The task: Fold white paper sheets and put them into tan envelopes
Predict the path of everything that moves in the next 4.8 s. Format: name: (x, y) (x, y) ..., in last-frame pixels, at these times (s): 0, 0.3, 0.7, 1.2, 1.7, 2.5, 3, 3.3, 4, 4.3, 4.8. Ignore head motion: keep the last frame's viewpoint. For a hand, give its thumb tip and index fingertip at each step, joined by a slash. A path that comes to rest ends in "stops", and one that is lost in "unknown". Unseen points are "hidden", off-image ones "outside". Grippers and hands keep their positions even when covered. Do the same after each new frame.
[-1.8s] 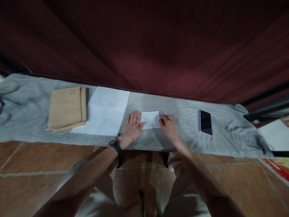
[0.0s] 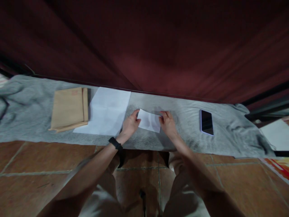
left hand: (139, 120)/(140, 111) (140, 118)/(141, 111) (157, 127)/(155, 117) (148, 123)/(147, 114) (147, 124)/(145, 114) (148, 124)/(145, 114) (144, 123)/(142, 113) (139, 118)/(138, 112) (139, 120)/(136, 121) (141, 120)/(139, 121) (140, 116)/(138, 117)
right hand: (161, 118)/(159, 112) (149, 125)/(148, 118) (151, 128)/(148, 119) (152, 126)/(151, 118) (160, 124)/(159, 116) (159, 120)/(161, 116) (161, 119)/(160, 118) (161, 118)/(163, 119) (159, 115)/(157, 111) (143, 126)/(144, 116) (147, 127)/(151, 115)

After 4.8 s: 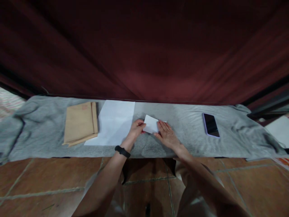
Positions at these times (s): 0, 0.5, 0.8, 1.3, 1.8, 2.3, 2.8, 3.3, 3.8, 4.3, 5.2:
folded white paper: (154, 125) (160, 118) (158, 125) (157, 131) (156, 131) (155, 131) (156, 134) stops
tan envelope: (79, 121) (79, 121) (79, 121) (79, 121) (79, 119) (52, 102) (139, 112) (144, 111) (146, 111) (144, 125) (143, 130)
left hand: (147, 124)/(145, 125) (149, 119)/(147, 117) (150, 130)/(152, 126) (146, 129)/(148, 125) (87, 129)/(66, 128) (59, 124)/(52, 122) (143, 123)/(136, 126) (149, 122)/(145, 120) (152, 125)/(150, 126) (155, 139)/(158, 120) (150, 138)/(153, 118)
right hand: (154, 135)/(156, 123) (166, 121)/(164, 121) (166, 124)/(167, 122) (166, 128)/(166, 126) (166, 129)/(165, 127) (168, 128)/(166, 124) (159, 122)/(156, 122) (160, 122)/(158, 121) (161, 120)/(161, 121) (161, 126)/(159, 125) (160, 129)/(158, 126)

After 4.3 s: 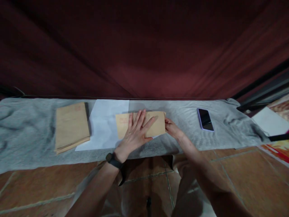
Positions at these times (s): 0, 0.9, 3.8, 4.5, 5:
folded white paper: (154, 136) (154, 136) (154, 136) (152, 130) (168, 109)
tan envelope: (140, 125) (138, 129) (139, 127) (133, 125) (132, 123)
left hand: (152, 138)/(154, 118) (147, 137)/(149, 116) (142, 135)/(148, 118) (136, 131)/(138, 113) (136, 130)/(137, 112)

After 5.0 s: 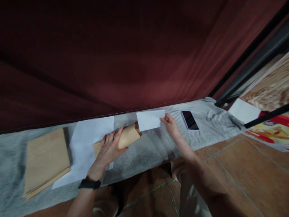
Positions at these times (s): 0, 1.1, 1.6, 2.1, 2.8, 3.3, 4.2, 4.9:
folded white paper: (151, 119) (148, 129) (145, 129) (145, 128) (145, 127) (154, 127) hidden hidden
tan envelope: (118, 141) (121, 139) (126, 140) (126, 139) (127, 138) (137, 119) (137, 126) (143, 138)
left hand: (125, 147)/(122, 127) (128, 146)/(126, 128) (132, 148)/(130, 128) (133, 147)/(131, 128) (134, 146)/(131, 128) (132, 135)/(120, 126) (141, 145)/(136, 139) (142, 155)/(136, 147)
right hand: (161, 119)/(161, 119) (151, 127)/(151, 130) (143, 134)/(145, 138) (143, 134)/(144, 135) (144, 132)/(146, 126) (150, 129)/(151, 126) (149, 137)/(148, 135) (146, 149)/(144, 139)

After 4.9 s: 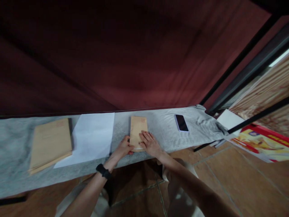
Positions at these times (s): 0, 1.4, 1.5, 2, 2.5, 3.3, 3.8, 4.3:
left hand: (137, 147)/(132, 140) (144, 143)/(146, 134) (143, 149)/(146, 139) (144, 156)/(146, 144) (138, 152)/(138, 140) (135, 147)/(135, 148) (132, 146)/(136, 138) (133, 143)/(134, 134)

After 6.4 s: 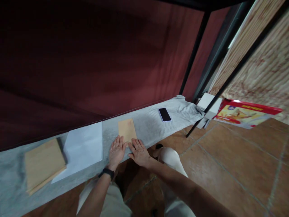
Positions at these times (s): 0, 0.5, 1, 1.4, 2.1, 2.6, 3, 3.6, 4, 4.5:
right hand: (128, 156)/(129, 144) (129, 154)/(131, 144) (133, 146)/(132, 142) (134, 138)/(135, 140) (134, 146)/(133, 138) (134, 147)/(133, 139) (133, 147)/(132, 138) (137, 143)/(134, 140) (143, 138)/(139, 140) (131, 139)/(128, 136)

